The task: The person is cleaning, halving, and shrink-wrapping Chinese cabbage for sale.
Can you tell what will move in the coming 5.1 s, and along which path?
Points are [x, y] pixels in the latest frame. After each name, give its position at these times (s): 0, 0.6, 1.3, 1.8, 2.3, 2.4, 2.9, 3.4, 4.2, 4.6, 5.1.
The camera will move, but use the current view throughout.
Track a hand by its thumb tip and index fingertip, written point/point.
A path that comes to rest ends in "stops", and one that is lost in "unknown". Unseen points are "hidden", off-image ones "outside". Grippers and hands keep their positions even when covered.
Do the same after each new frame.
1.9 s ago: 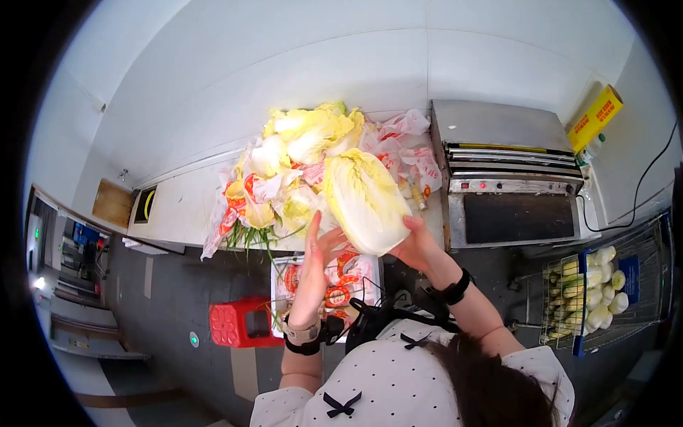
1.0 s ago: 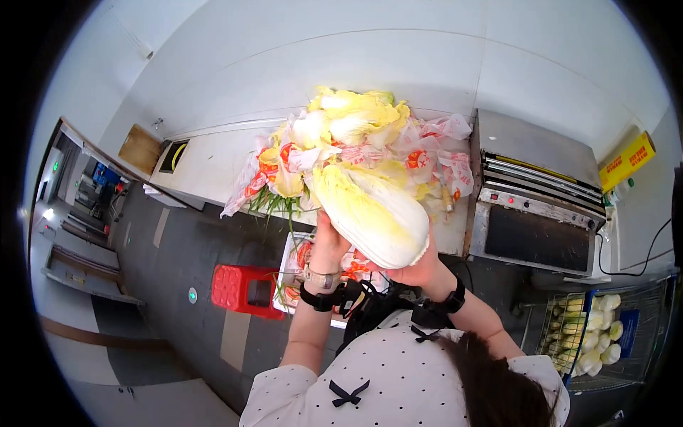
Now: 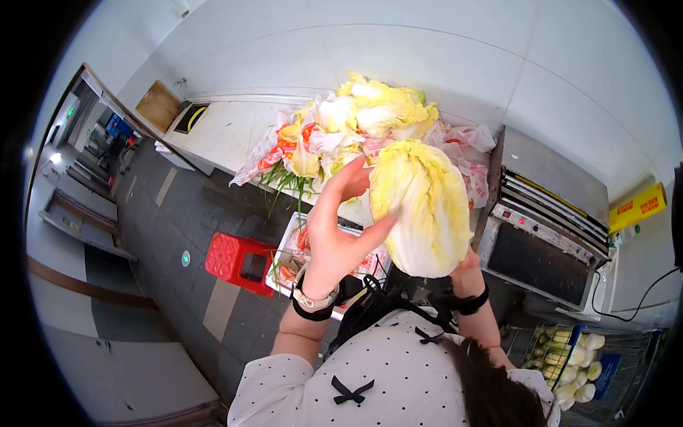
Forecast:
Chinese cabbage head: [420, 208] [416, 205] [424, 201] [390, 195] [357, 221] [354, 218] [378, 207] [378, 211] [352, 220] [355, 219] [347, 198]
outer cabbage leaf: hidden hidden hidden hidden hidden hidden hidden hidden [391, 293] [388, 295] [365, 293]
left hand: [387, 211]/[365, 162] [371, 199]/[362, 158] [381, 213]/[359, 155] [394, 248]/[379, 182] [327, 200]/[391, 202] [323, 202]/[386, 201] [316, 205]/[391, 191] [336, 205]/[386, 196] [336, 212]/[376, 207] [336, 210]/[373, 206] [336, 187]/[366, 188]

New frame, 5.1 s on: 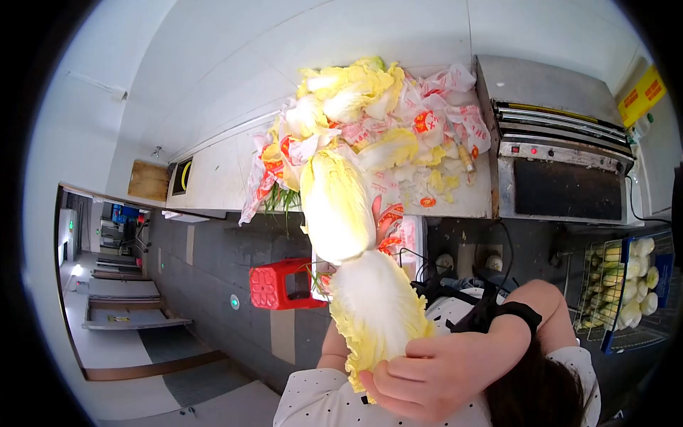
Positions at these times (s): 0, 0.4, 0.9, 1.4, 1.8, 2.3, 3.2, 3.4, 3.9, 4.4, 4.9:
Chinese cabbage head: [336, 206] [310, 206] [262, 234] [257, 266] [274, 253] [330, 220] [330, 189] [319, 201] [324, 207] [330, 194] [353, 214]
outer cabbage leaf: [376, 313] [369, 284] [381, 311] [302, 90] [329, 79] stops
left hand: [321, 200]/[352, 188] [286, 229]/[317, 190] [247, 260]/[253, 226] [244, 294]/[250, 260] [258, 277]/[267, 243] [306, 246]/[327, 218] [346, 226]/[324, 192] [298, 244]/[320, 197] [299, 223]/[335, 183] [295, 233]/[334, 192] [316, 207]/[346, 182]
right hand: [398, 387]/[371, 381] [410, 348]/[388, 347] [406, 304]/[388, 300] [329, 81]/[343, 72] [352, 147]/[349, 141] [341, 246]/[344, 197] [377, 251]/[371, 168] [400, 232]/[382, 185] [365, 263]/[358, 175] [355, 253]/[362, 174] [327, 159]/[316, 159]

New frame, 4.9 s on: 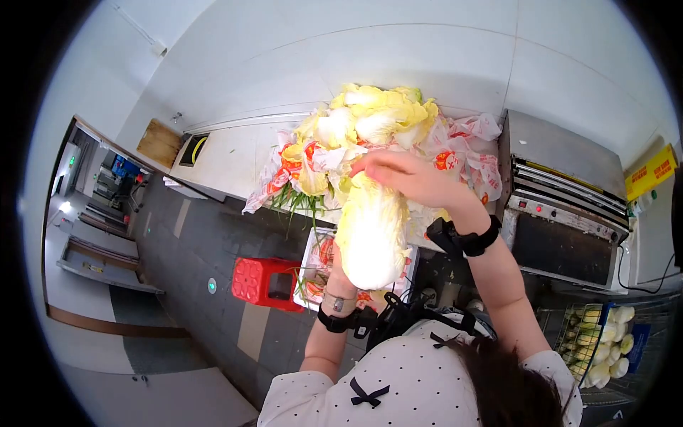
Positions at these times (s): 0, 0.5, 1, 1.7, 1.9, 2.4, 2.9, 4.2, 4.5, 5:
Chinese cabbage head: [372, 232] [383, 245] [375, 262] [374, 263] [375, 266] [380, 262] [387, 255] [304, 212] [292, 220] [314, 218]
outer cabbage leaf: hidden hidden hidden hidden hidden hidden [423, 249] [420, 291] [406, 236] [341, 97]
left hand: [340, 216]/[373, 200] [351, 240]/[384, 225] [340, 277]/[375, 230] [335, 275]/[375, 237] [347, 282]/[378, 245] [343, 278]/[370, 246] [364, 262]/[373, 242] [307, 225]/[298, 217] [310, 233]/[277, 233] [312, 239]/[309, 222]
right hand: [371, 177]/[357, 173] [396, 201]/[390, 194] [401, 236]/[384, 216] [400, 230]/[403, 217] [399, 236]/[400, 225] [417, 232]/[416, 225] [418, 255]/[421, 239] [437, 309]/[434, 294] [406, 228]/[403, 210] [360, 229]/[355, 195]

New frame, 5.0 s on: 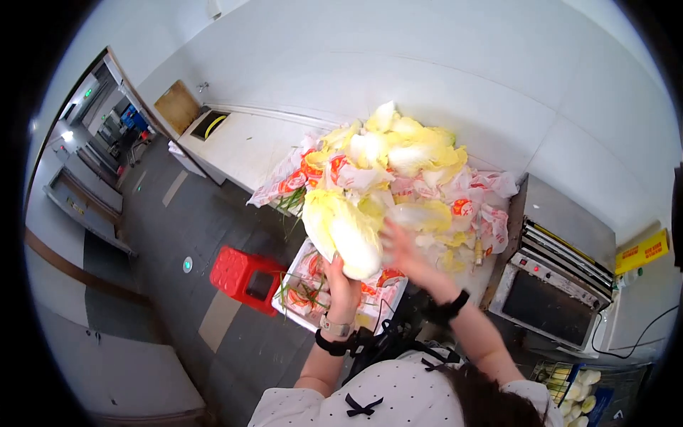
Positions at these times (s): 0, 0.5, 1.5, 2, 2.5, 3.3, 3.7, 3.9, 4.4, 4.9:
Chinese cabbage head: [343, 233] [425, 242] [402, 273] [395, 260] [416, 281] [420, 280] [417, 279] stops
wooden-handled knife: [478, 244] [478, 244] [478, 244] [480, 239] [460, 274] [436, 287] [434, 285] [433, 280] stops
left hand: [338, 253]/[334, 236] [417, 277]/[403, 239] [391, 272]/[412, 258] [383, 252]/[399, 247] [415, 290]/[419, 265] [423, 290]/[421, 265] [420, 288]/[418, 263] [416, 288]/[415, 264] stops
right hand: [390, 255]/[385, 221] [435, 290]/[444, 244] [455, 255]/[461, 245] [478, 247]/[483, 242] [459, 283]/[461, 277] [446, 300]/[453, 303] [443, 295]/[451, 300] [440, 290]/[449, 295] [437, 285]/[445, 290] [437, 285]/[444, 291]

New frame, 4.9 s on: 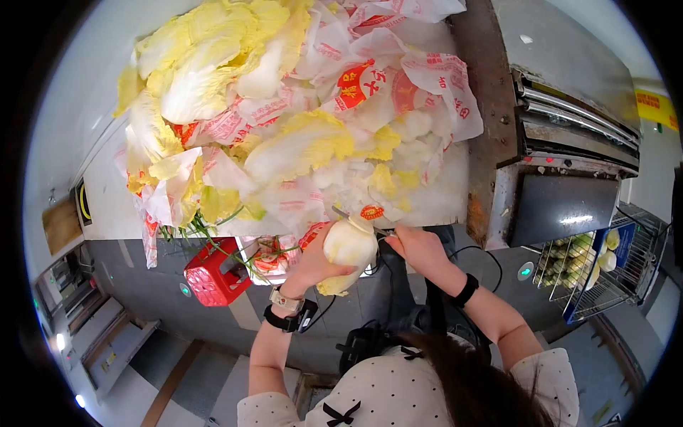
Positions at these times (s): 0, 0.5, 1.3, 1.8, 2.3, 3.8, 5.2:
Chinese cabbage head: [348, 251] [358, 251] [352, 229] [349, 231] [351, 229] [350, 297] [565, 299]
wooden-handled knife: [377, 231] [406, 250] [377, 236] [366, 220] [382, 231] [431, 156] hidden
round cabbage stem slice: [361, 223] [372, 204] [372, 204] [372, 204] [372, 204] [372, 204] hidden
left hand: [353, 269]/[340, 222] [366, 275]/[340, 229] [356, 249]/[329, 214] [356, 250]/[329, 215] [356, 249]/[331, 214] [345, 325]/[349, 266] [512, 307]/[506, 267]
right hand: [388, 239]/[403, 238] [413, 247]/[422, 249] [395, 255]/[413, 256] [382, 238]/[400, 242] [392, 245]/[407, 247] [396, 195]/[404, 173] [614, 326]/[606, 265]

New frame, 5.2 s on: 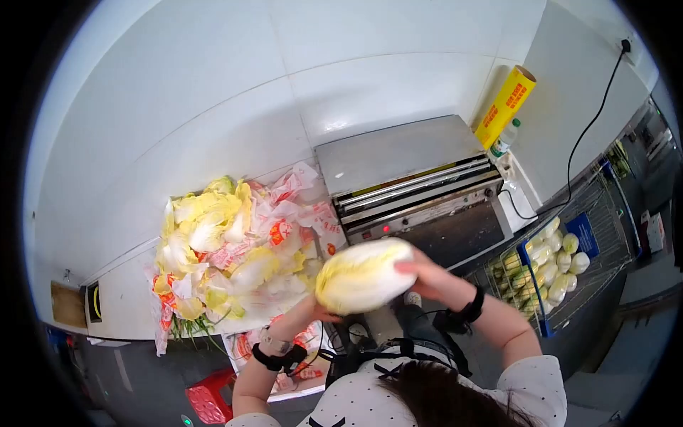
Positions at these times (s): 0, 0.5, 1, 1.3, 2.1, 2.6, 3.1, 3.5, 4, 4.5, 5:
Chinese cabbage head: [365, 276] [408, 147] [404, 157] stops
left hand: [327, 288]/[342, 284] [370, 274]/[359, 262] [375, 256]/[362, 249] [365, 210]/[362, 205] [365, 195]/[368, 192] [355, 193]/[357, 190] [350, 197]/[352, 193] [370, 201]/[371, 191] [370, 192]/[369, 192] [364, 187]/[362, 188] [363, 186]/[360, 188]
right hand: [396, 265]/[378, 246] [416, 135]/[416, 133] [415, 151]/[417, 142] [434, 141]/[437, 135] [462, 172]/[464, 170] [463, 171]/[461, 170] [462, 173]/[460, 172] [463, 169]/[460, 167] [464, 166]/[461, 162] [464, 173]/[462, 166] [460, 171]/[457, 168]

